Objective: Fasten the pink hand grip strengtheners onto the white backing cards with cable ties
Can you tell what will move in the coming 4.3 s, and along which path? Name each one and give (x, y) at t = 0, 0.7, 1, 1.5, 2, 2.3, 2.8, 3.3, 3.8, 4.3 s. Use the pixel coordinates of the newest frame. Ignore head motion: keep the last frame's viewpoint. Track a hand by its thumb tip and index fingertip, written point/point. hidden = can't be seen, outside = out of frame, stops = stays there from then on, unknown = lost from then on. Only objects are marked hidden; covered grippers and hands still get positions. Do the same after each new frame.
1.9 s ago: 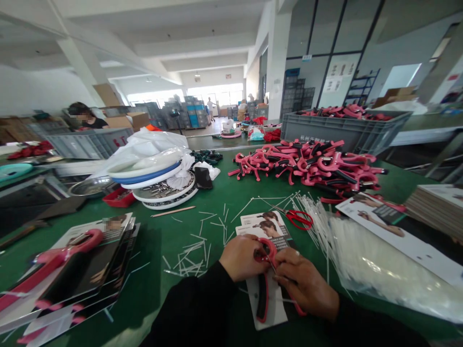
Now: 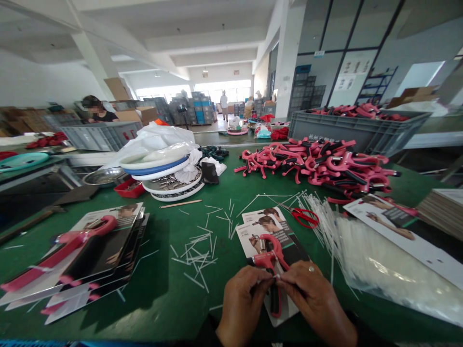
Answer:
pink hand grip strengthener: (271, 261) (271, 261) (271, 261) (273, 258) (274, 257) (271, 247) (272, 246) stops
printed white backing card: (275, 265) (275, 265) (275, 265) (277, 263) (279, 261) (280, 256) stops
white cable tie: (276, 278) (276, 279) (278, 279) (290, 280) (300, 289) hidden hidden hidden hidden hidden
left hand: (269, 280)/(274, 282) (272, 282)/(275, 283) (276, 281)/(278, 280) (290, 288)/(288, 288) (288, 313)/(288, 276) (265, 285)/(278, 265) (272, 276)/(274, 273) (270, 273)/(280, 263) (263, 283)/(269, 258) (277, 269)/(274, 267)
right hand: (281, 282)/(278, 281) (281, 281)/(277, 285) (283, 282)/(279, 283) (294, 281)/(294, 291) (315, 291)/(308, 287) (293, 284)/(285, 284) (298, 288)/(286, 286) (293, 283)/(288, 285) (303, 214)/(307, 214) (303, 212)/(305, 211)

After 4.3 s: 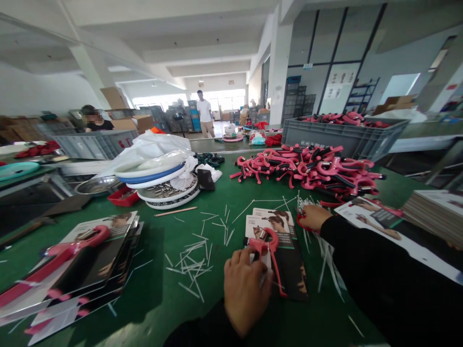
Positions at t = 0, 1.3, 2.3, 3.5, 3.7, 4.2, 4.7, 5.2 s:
pink hand grip strengthener: (265, 248) (263, 246) (264, 248) (265, 246) (266, 249) (131, 259) stops
printed white backing card: (274, 256) (272, 255) (273, 258) (274, 259) (274, 259) (142, 255) stops
red scissors: (302, 217) (289, 236) (289, 272) (286, 274) (286, 276) (280, 271) (274, 272) (266, 280)
white cable tie: hidden hidden (255, 274) (251, 265) (250, 266) (244, 264) stops
left hand: (272, 273)/(269, 272) (262, 263)/(263, 270) (251, 279)/(251, 263) (249, 267)/(252, 259) (252, 274)/(247, 275) (257, 287)/(259, 297) (253, 292)/(252, 304) (248, 277)/(250, 298)
right hand: (297, 216)/(299, 214) (288, 249)/(279, 247) (296, 289)/(286, 268) (289, 298)/(282, 275) (287, 300)/(282, 276) (274, 294)/(281, 284) (267, 293)/(272, 283) (254, 299)/(261, 284)

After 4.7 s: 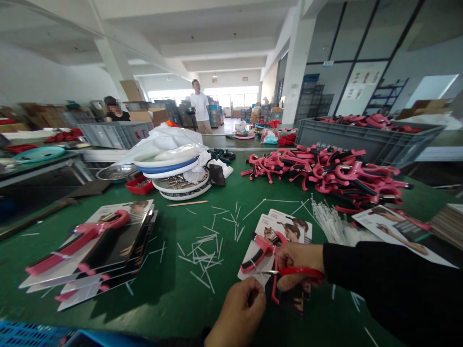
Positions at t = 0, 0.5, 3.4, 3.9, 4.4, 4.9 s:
red scissors: (290, 273) (281, 280) (329, 230) stops
printed white backing card: hidden hidden (279, 251) (279, 251) (288, 257) (285, 252)
white cable tie: hidden hidden hidden hidden (328, 239) (321, 270)
left hand: (265, 290)/(264, 302) (260, 275)/(261, 295) unknown
right hand: (282, 293)/(285, 284) (268, 297)/(273, 283) (325, 213)/(327, 209) (318, 208)/(320, 205) (316, 224)/(318, 231) (310, 254)/(310, 260)

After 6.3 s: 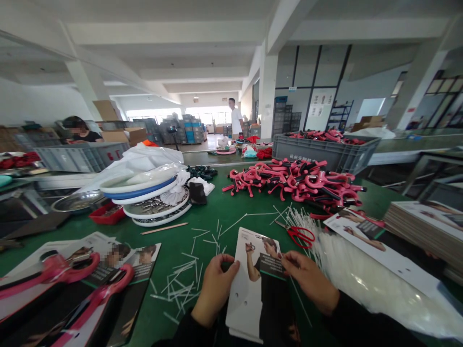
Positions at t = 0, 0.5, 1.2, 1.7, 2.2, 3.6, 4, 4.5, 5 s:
printed white backing card: (260, 283) (265, 288) (268, 283) (274, 285) (270, 294) (282, 294) (279, 289) (271, 284) (267, 277)
white cable tie: (295, 287) (294, 285) (300, 280) (302, 282) (305, 257) (284, 305) (280, 311) (283, 300) (280, 301)
left hand: (239, 260)/(234, 264) (246, 265)/(241, 252) (244, 260)/(241, 252) (253, 265)/(246, 263) (260, 269)/(253, 253) (270, 278)/(275, 281) (269, 277)/(277, 274) (258, 265)/(265, 267) (255, 268)/(263, 270)
right hand: (279, 258)/(279, 267) (285, 257)/(286, 264) (299, 258)/(299, 261) (301, 260)/(301, 261) (301, 258)/(298, 258) (290, 299)/(277, 296) (296, 312)/(279, 307) (296, 318)/(290, 317) (285, 301)/(293, 333)

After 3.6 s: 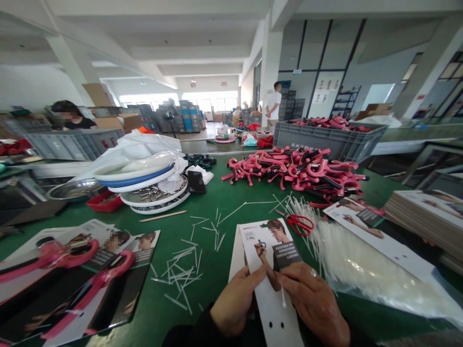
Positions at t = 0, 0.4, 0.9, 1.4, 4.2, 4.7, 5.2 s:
printed white backing card: (279, 279) (277, 274) (270, 270) (265, 263) (256, 292) (284, 304) (269, 281)
white cable tie: (281, 289) (277, 294) (281, 285) (277, 285) hidden hidden (269, 272)
left hand: (268, 264)/(273, 266) (267, 263)/(275, 260) (257, 252)/(263, 254) (254, 254)/(262, 256) (254, 298)/(263, 289) (256, 284)/(256, 268) (262, 283)/(260, 274)
right hand: (287, 284)/(275, 280) (292, 295)/(277, 291) (293, 301)/(287, 300) (282, 285)/(289, 313) (264, 308)/(257, 305) unknown

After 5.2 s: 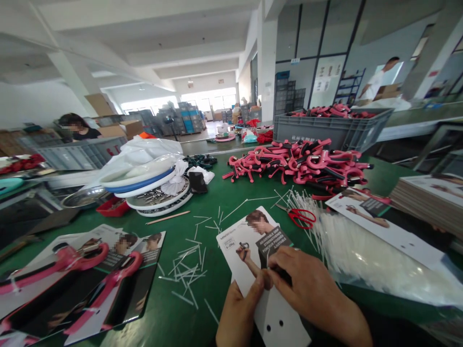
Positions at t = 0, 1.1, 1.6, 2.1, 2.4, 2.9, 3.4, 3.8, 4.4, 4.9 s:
printed white backing card: (269, 276) (255, 262) (258, 259) (259, 263) (259, 264) (262, 260) (264, 268) (268, 266) stops
white cable tie: (268, 267) (257, 261) (259, 258) (264, 259) (264, 260) (268, 258) (270, 264) (269, 254) (275, 263) (276, 264)
white cable tie: hidden hidden (317, 249) (284, 275) (280, 276) (303, 263) (304, 310) (304, 309) (305, 289) (301, 290)
left hand: (261, 277)/(261, 269) (249, 251)/(243, 240) (246, 271)/(232, 240) (247, 279)/(230, 248) (249, 282)/(240, 260) (257, 280)/(239, 253) (253, 282)/(251, 265) (249, 270)/(261, 277) (266, 290)/(266, 277) (263, 284)/(260, 275)

